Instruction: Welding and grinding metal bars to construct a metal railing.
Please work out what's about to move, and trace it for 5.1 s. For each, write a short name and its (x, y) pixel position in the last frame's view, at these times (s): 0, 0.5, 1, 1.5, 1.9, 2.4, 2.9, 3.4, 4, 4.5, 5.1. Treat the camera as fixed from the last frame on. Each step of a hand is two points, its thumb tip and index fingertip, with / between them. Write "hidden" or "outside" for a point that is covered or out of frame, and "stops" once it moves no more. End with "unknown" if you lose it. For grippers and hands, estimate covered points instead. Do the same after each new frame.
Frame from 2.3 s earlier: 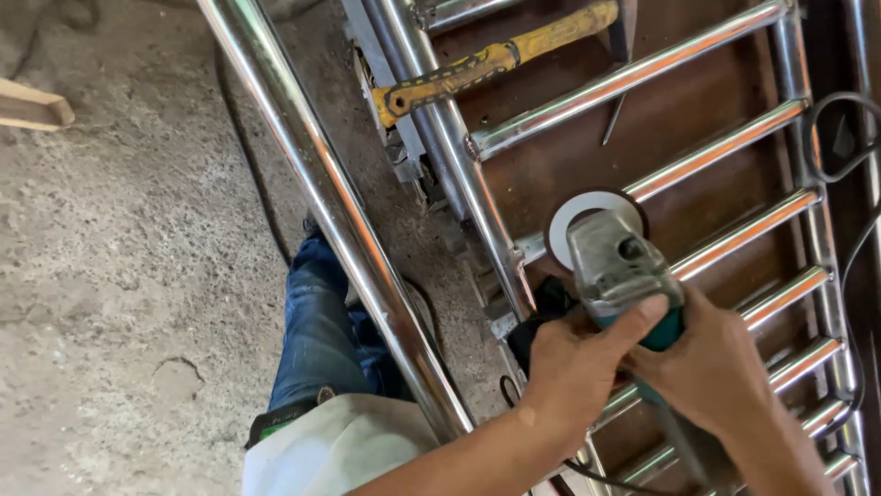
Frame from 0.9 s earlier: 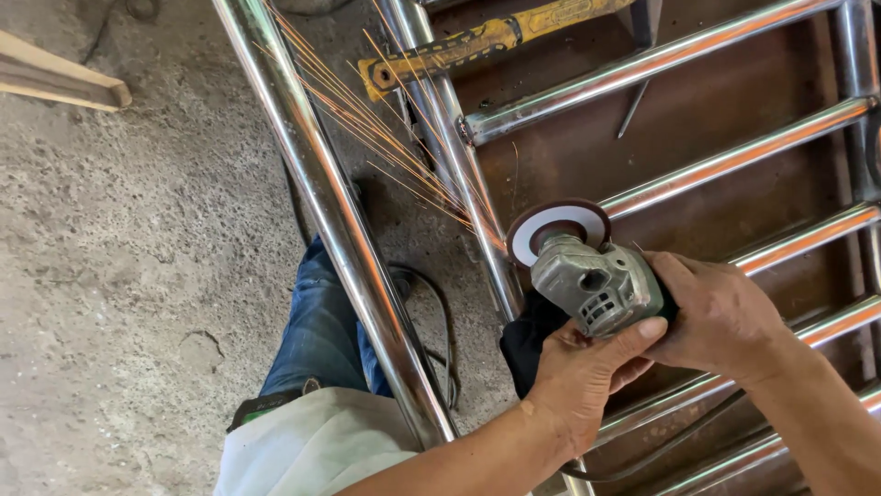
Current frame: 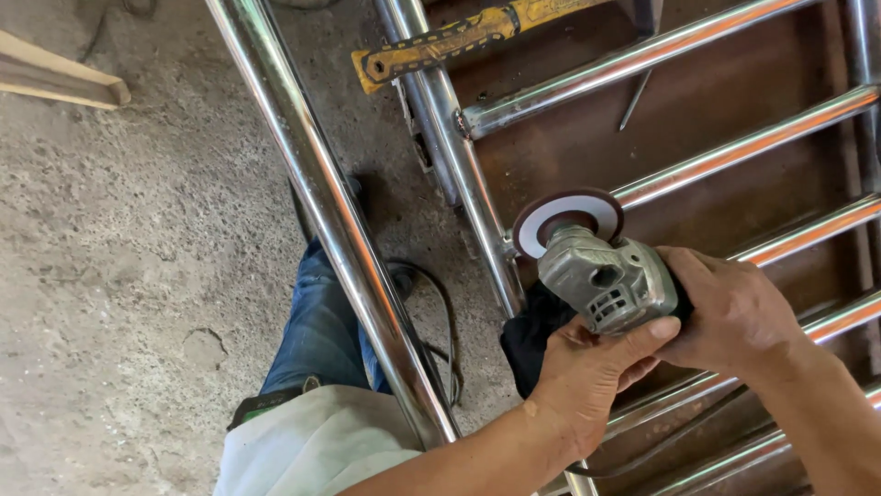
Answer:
teal angle grinder: (644, 285) (636, 296) (636, 294) (663, 321) (625, 426) (603, 436) (591, 435) (587, 435) (595, 433) stops
left hand: (660, 334)/(645, 314) (654, 339)/(639, 321) (653, 335)/(635, 322) (672, 355)/(660, 336) (636, 425)/(632, 459) (604, 419)/(594, 462) (587, 419)/(580, 454) (586, 418)/(576, 456) (590, 406)/(579, 458) (600, 395)/(579, 459) (597, 395)/(569, 460)
right hand: (658, 333)/(648, 258) (654, 343)/(642, 266) (643, 346)/(643, 272) (651, 379)/(672, 311) (602, 470)/(608, 469) (574, 467)/(578, 450) (561, 465)/(565, 458) (559, 469)/(561, 464) (579, 457)/(572, 462) (585, 458)/(571, 468) (585, 453)/(569, 473)

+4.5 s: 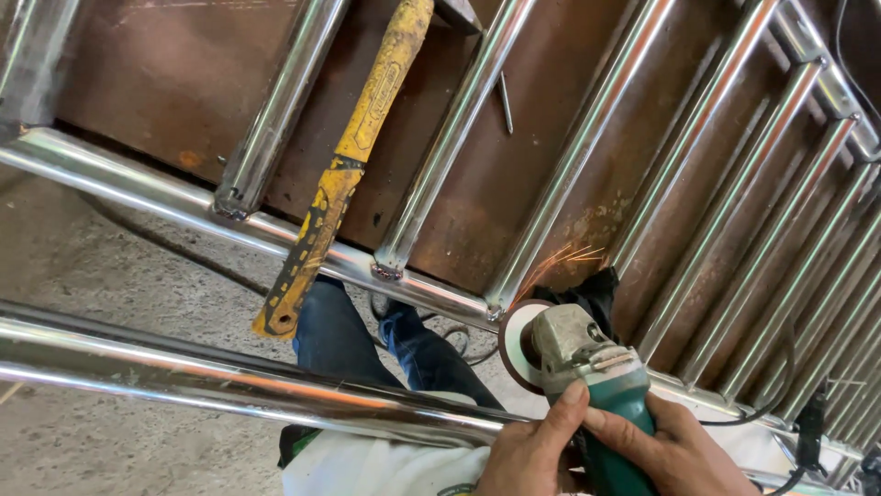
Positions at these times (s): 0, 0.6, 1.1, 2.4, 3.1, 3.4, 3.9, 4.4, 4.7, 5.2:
teal angle grinder: (599, 389) (597, 394) (724, 394) (664, 334) (687, 404) (649, 416) (654, 401) (610, 360) (604, 352) (599, 355)
yellow-handled hammer: (351, 154) (351, 154) (351, 154) (351, 154) (122, 10) outside outside outside outside hidden
black cloth: (586, 296) (586, 296) (582, 307) (504, 275) (504, 275) (504, 275) (472, 245) (440, 265) stops
left hand: (574, 394)/(591, 448) (573, 392)/(585, 445) (581, 352)/(548, 309) (438, 256)/(408, 211) (100, 165)/(74, 176) (319, 214)/(320, 158) (450, 258)/(447, 253) (589, 364)/(592, 373) (611, 359)/(608, 355) (613, 355)/(604, 368)
right hand: (598, 420)/(594, 415) (595, 419)/(594, 427) (707, 424)/(716, 411) (655, 358)/(663, 333) (660, 429)/(653, 441) (652, 426)/(637, 436) (642, 403)/(635, 405) (590, 370)/(598, 347) (581, 357)/(590, 332) (571, 358)/(592, 342)

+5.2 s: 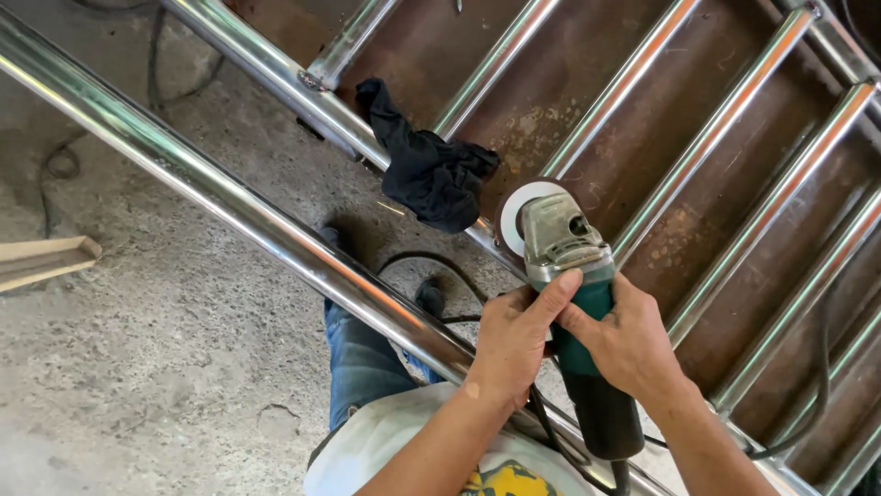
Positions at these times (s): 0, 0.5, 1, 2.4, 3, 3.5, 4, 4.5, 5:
teal angle grinder: (575, 300) (579, 301) (576, 297) (596, 338) (599, 343) (612, 342) (607, 342) (599, 318) (597, 319)
left hand: (575, 277)/(576, 308) (568, 287)/(576, 299) (564, 288)/(574, 298) (573, 331)/(588, 346) (571, 338)/(590, 350) (576, 331)/(596, 355) (566, 333)/(592, 355) (563, 300)/(593, 323) (563, 302)/(593, 316)
right hand: (551, 310)/(578, 305) (561, 310)/(577, 300) (559, 309)/(572, 296) (582, 361)/(602, 349) (583, 365)/(602, 349) (599, 364)/(618, 367) (590, 363)/(620, 375) (588, 338)/(618, 349) (583, 336)/(601, 329)

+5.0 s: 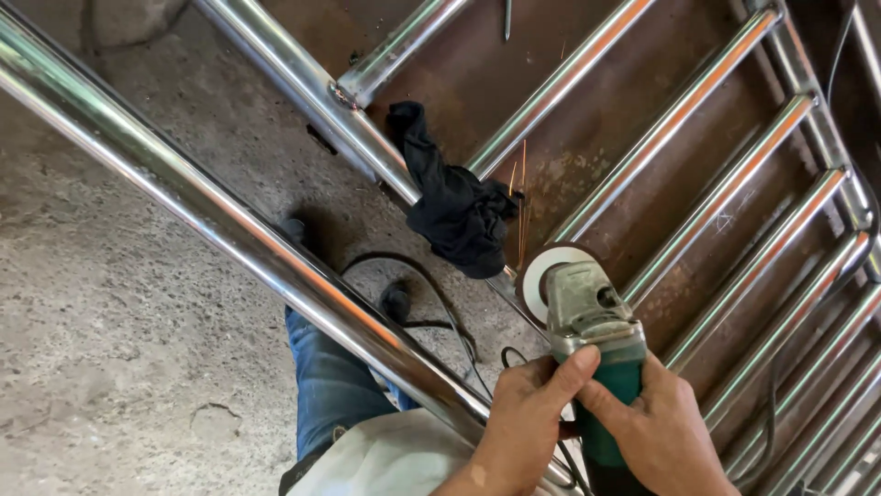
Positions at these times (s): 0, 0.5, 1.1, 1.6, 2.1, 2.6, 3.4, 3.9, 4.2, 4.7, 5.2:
teal angle grinder: (603, 368) (602, 363) (599, 337) (602, 352) (604, 353) (614, 361) (602, 355) (614, 359) (603, 379) (604, 381) (622, 390)
left hand: (584, 353)/(602, 365) (581, 353)/(598, 366) (561, 319)/(595, 352) (573, 337)/(594, 360) (575, 347)/(594, 355) (595, 355)/(603, 359) (584, 357)/(592, 346) (596, 358)/(603, 357) (578, 377)/(596, 387) (575, 375)/(593, 386) (593, 384)/(609, 405)
right hand: (584, 381)/(597, 374) (579, 379)/(597, 366) (573, 350)/(614, 356) (580, 365)/(604, 349) (576, 368)/(602, 342) (588, 372)/(612, 346) (576, 370)/(599, 330) (593, 376)/(610, 351) (587, 405)/(607, 374) (582, 404)/(604, 379) (605, 420)/(627, 386)

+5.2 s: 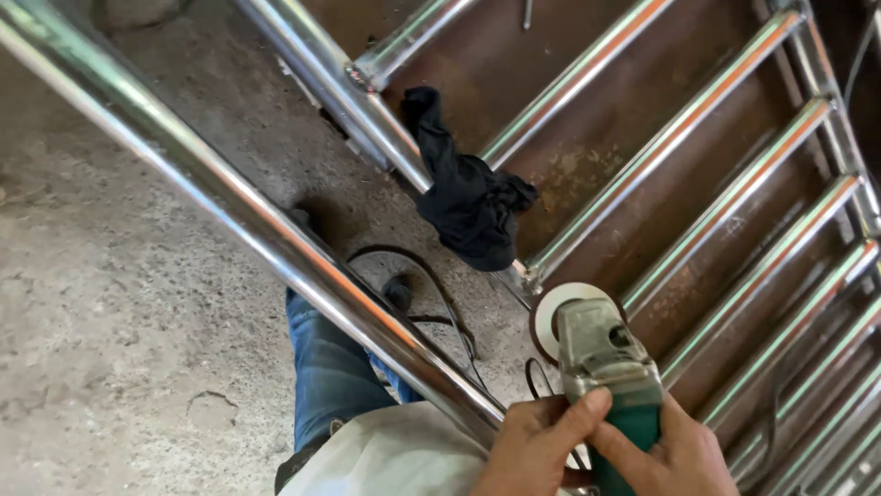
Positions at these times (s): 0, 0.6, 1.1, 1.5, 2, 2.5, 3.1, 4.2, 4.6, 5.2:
teal angle grinder: (618, 406) (616, 393) (616, 380) (614, 379) (614, 394) (594, 400) (600, 406) (605, 369) (606, 371) (588, 352)
left hand: (593, 401)/(605, 420) (583, 385)/(602, 401) (583, 368)/(606, 389) (582, 372)/(605, 389) (592, 383)/(608, 399) (568, 396)/(584, 402) (570, 402)/(584, 412) (585, 368)/(601, 377) (586, 366)/(600, 381) (573, 357)/(583, 358)
right hand: (599, 434)/(621, 401) (594, 418)/(619, 395) (592, 404)/(623, 397) (587, 405)/(617, 394) (594, 412)/(616, 405) (573, 424)/(596, 391) (578, 428)/(601, 396) (582, 385)/(607, 373) (583, 382)/(609, 372) (569, 367)/(595, 340)

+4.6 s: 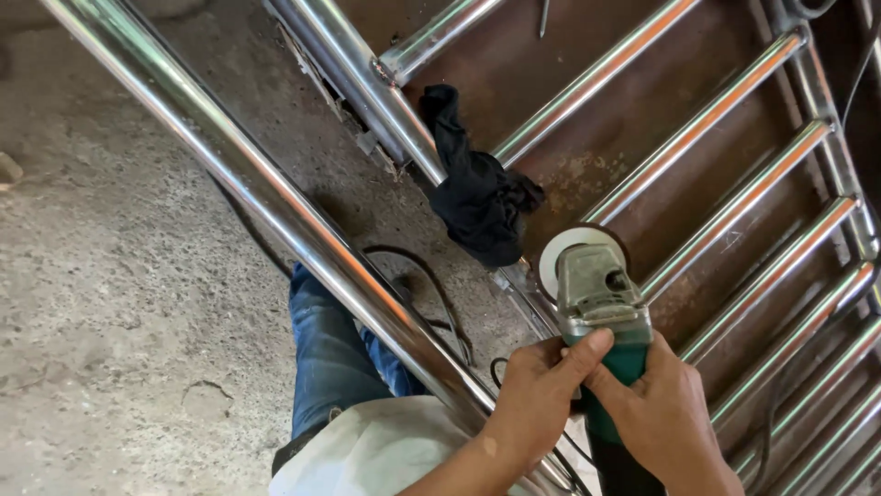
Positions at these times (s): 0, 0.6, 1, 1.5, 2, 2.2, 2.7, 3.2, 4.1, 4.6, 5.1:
teal angle grinder: (613, 353) (596, 334) (598, 328) (596, 325) (604, 337) (605, 338) (599, 334) (604, 347) (607, 357) (611, 377) (600, 370)
left hand: (596, 342)/(607, 361) (584, 330)/(591, 339) (583, 320)/(591, 325) (579, 311)/(592, 331) (569, 315)/(596, 365) (569, 315)/(593, 359) (557, 308)/(591, 356) (566, 323)/(591, 367) (578, 340)/(593, 377) (587, 376)/(600, 399) (582, 368)/(587, 393)
right hand: (589, 365)/(614, 358) (577, 350)/(601, 326) (575, 332)/(597, 313) (576, 327)/(605, 325) (582, 347)/(616, 360) (585, 349)/(616, 362) (576, 340)/(619, 360) (586, 357)/(618, 372) (596, 375)/(622, 378) (596, 404)/(623, 376) (585, 386)/(602, 391)

